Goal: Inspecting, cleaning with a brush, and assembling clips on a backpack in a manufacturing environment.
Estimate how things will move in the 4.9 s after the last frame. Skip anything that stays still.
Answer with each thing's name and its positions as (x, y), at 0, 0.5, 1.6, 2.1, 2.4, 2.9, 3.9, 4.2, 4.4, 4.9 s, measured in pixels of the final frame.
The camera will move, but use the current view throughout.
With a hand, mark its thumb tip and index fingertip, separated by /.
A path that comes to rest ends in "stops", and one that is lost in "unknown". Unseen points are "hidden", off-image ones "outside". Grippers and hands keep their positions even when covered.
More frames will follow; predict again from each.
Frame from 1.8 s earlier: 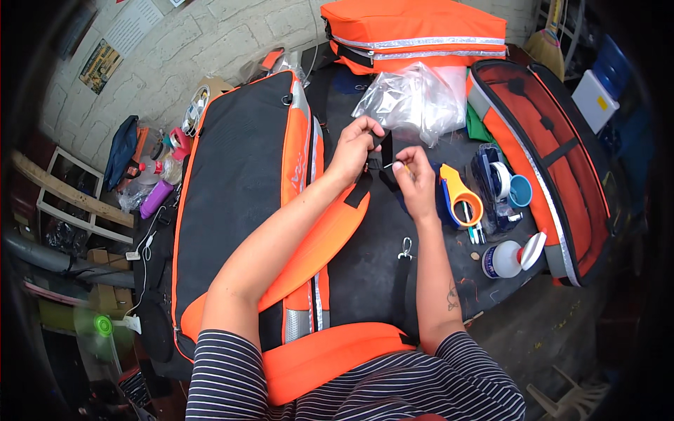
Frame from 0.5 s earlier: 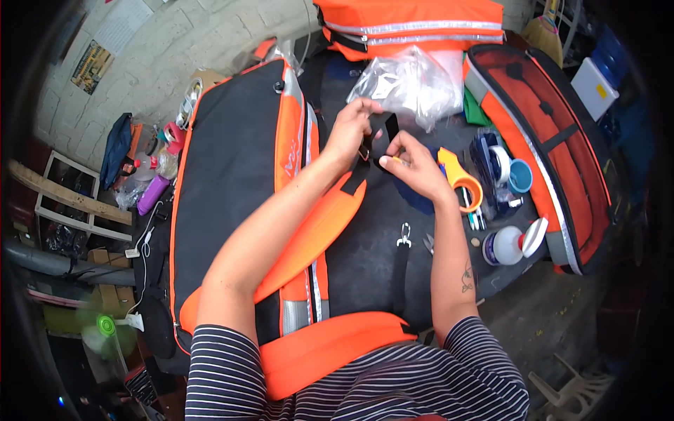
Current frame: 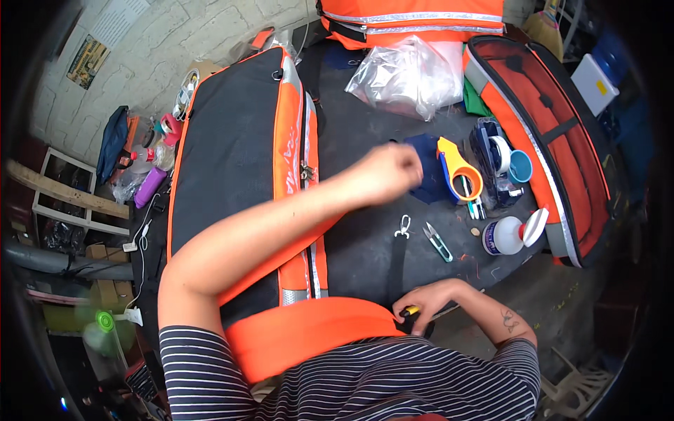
yellow lighter: (411, 312) (470, 199) (414, 124) (410, 122) (399, 130) (411, 125) (396, 146) (398, 136) (399, 130) (394, 127)
left hand: (417, 183)/(411, 179) (398, 237)/(406, 190) (381, 104)/(371, 99) (381, 106)/(370, 99) (375, 98)/(363, 103) (375, 100)/(369, 102) (381, 117)/(392, 101) (372, 121)/(392, 93) (371, 124)/(393, 96) (371, 128)/(393, 97)
right hand: (416, 337)/(401, 323) (445, 216)/(438, 186) (394, 118)/(412, 112) (394, 118)/(413, 111) (386, 126)/(406, 119) (392, 121)/(405, 107) (376, 141)/(373, 122) (392, 125)/(397, 120) (386, 127)/(401, 120) (380, 123)/(402, 117)

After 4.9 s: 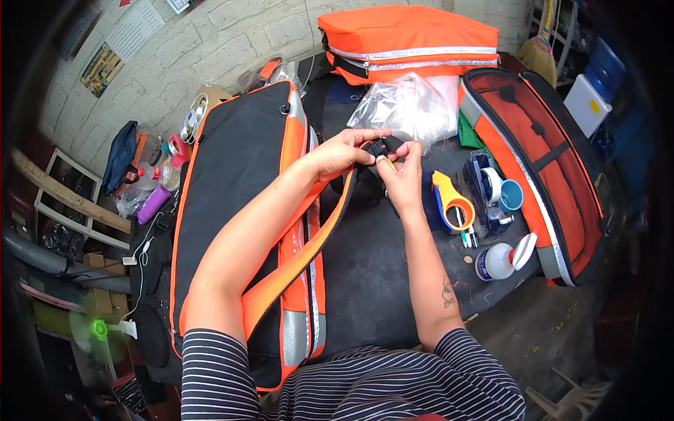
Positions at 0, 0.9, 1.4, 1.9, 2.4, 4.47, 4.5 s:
yellow lighter: (390, 165) (424, 235) (440, 247) stops
green thread snips: hidden hidden (429, 259) (415, 203) (375, 191) (425, 189) (424, 189)
left hand: (370, 163)/(391, 134) (372, 133)/(384, 124) (361, 135)/(368, 136) (356, 172)/(378, 152) (348, 171)/(377, 146) (343, 159)/(336, 151) (346, 164)/(339, 154)
right hand: (379, 158)/(399, 153) (414, 232)/(428, 225) (431, 265)/(434, 256) (410, 203)/(409, 189) (374, 194)/(384, 188) (406, 187)/(412, 160) (406, 188)/(411, 161)

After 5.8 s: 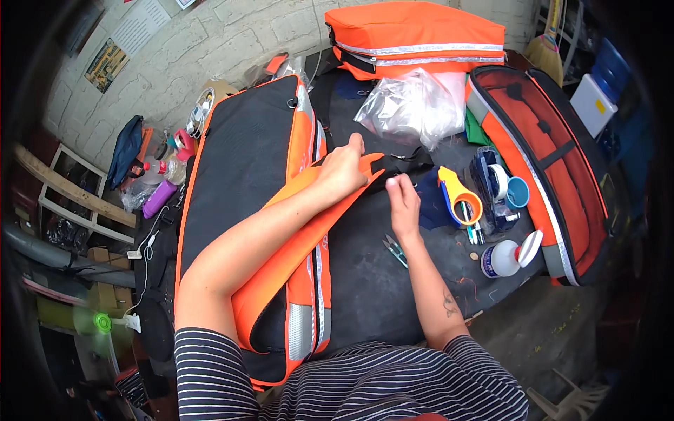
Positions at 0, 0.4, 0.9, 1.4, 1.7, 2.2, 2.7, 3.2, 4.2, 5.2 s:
black and orange backpack with padded shoulder straps: (251, 198) (251, 198) (251, 199) (252, 196) (251, 195) (252, 198) (253, 197) (250, 200) (248, 217) (251, 212)
yellow lighter: hidden (387, 196) (382, 188) (397, 196) (401, 219) (398, 197) (423, 166) (375, 192) (366, 197) (435, 231)
right hand: (389, 184)/(392, 189) (385, 172)/(390, 179) (373, 180)/(387, 179) (387, 176)/(397, 179) (390, 206)/(401, 204) (398, 171)/(385, 175) (418, 145)/(427, 141) (363, 183)/(377, 176) (355, 192)/(368, 184) (417, 209)/(425, 208)

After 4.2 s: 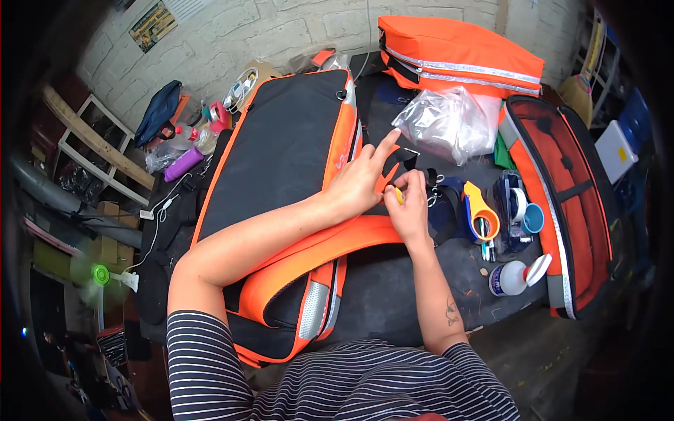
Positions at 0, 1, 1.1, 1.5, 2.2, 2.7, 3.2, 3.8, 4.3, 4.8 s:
black and orange backpack with padded shoulder straps: (282, 192) (283, 189) (270, 192) (242, 290) (151, 378) (175, 331) (161, 365) (215, 270) (234, 252) (246, 226)
yellow lighter: (398, 195) (449, 244) (452, 247) (447, 277) stops
left hand: (381, 194)/(392, 134) (382, 267)/(409, 199) (379, 253)/(407, 196) (290, 149)/(246, 11) unknown
right hand: (388, 188)/(401, 183) (439, 216)/(447, 218) (446, 238)/(455, 238) (431, 166)/(487, 122) (67, 353)/(41, 294) (30, 211)/(45, 174) unknown

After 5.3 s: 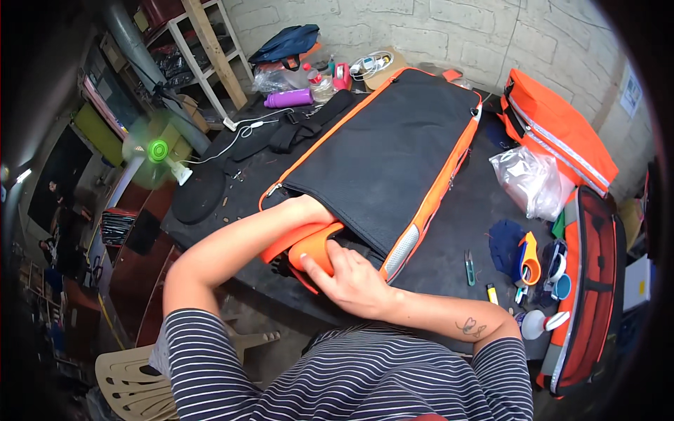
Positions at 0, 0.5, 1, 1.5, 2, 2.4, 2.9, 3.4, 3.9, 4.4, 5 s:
black and orange backpack with padded shoulder straps: (379, 168) (365, 166) (363, 160) (378, 154) (386, 155) (388, 148) (387, 153) (382, 150) (389, 134) (386, 152) (387, 159)
left hand: (346, 207)/(334, 202) (269, 265)/(263, 224) (311, 287)/(322, 237) (379, 170)/(379, 163) (347, 195)/(354, 181) (329, 209)/(350, 187) (313, 184)/(336, 173) (320, 196)/(337, 188) (306, 193)/(328, 176) (348, 228)/(343, 191) (402, 261)/(403, 223)
right hand: (327, 281)/(309, 254) (338, 236)/(350, 231) (360, 209)/(363, 208) (350, 219)/(354, 211) (332, 224)/(352, 222) (369, 223)/(376, 214) (430, 104)/(443, 94) (400, 89)/(405, 82) (391, 180)/(375, 158) (464, 270)/(480, 265) (493, 285)/(497, 286)

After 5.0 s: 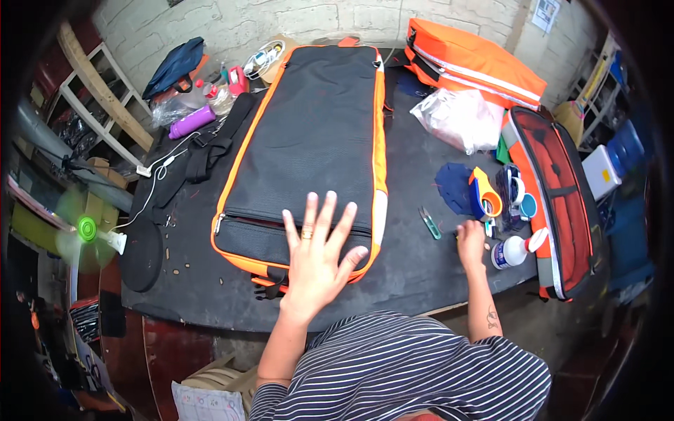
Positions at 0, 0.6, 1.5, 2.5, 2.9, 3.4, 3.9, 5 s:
black and orange backpack with padded shoulder straps: (307, 153) (336, 149) (274, 167) (270, 166) (268, 168) (268, 165) (266, 169) (264, 168)
white and teal toothbrush: (489, 224) (489, 216) (484, 219) (388, 172) (345, 157) (323, 158) (308, 210) (308, 225)
left hand: (362, 250)/(348, 212) (366, 277)/(356, 229) (343, 278)/(320, 239) (343, 270)/(320, 244) stops
right hand: (459, 229)/(462, 228) (470, 229)/(474, 225) (479, 230)/(491, 225) (430, 185)/(421, 177) (378, 177)/(370, 172) (356, 203)/(348, 200) (356, 190)/(347, 184) (353, 172)/(347, 168)

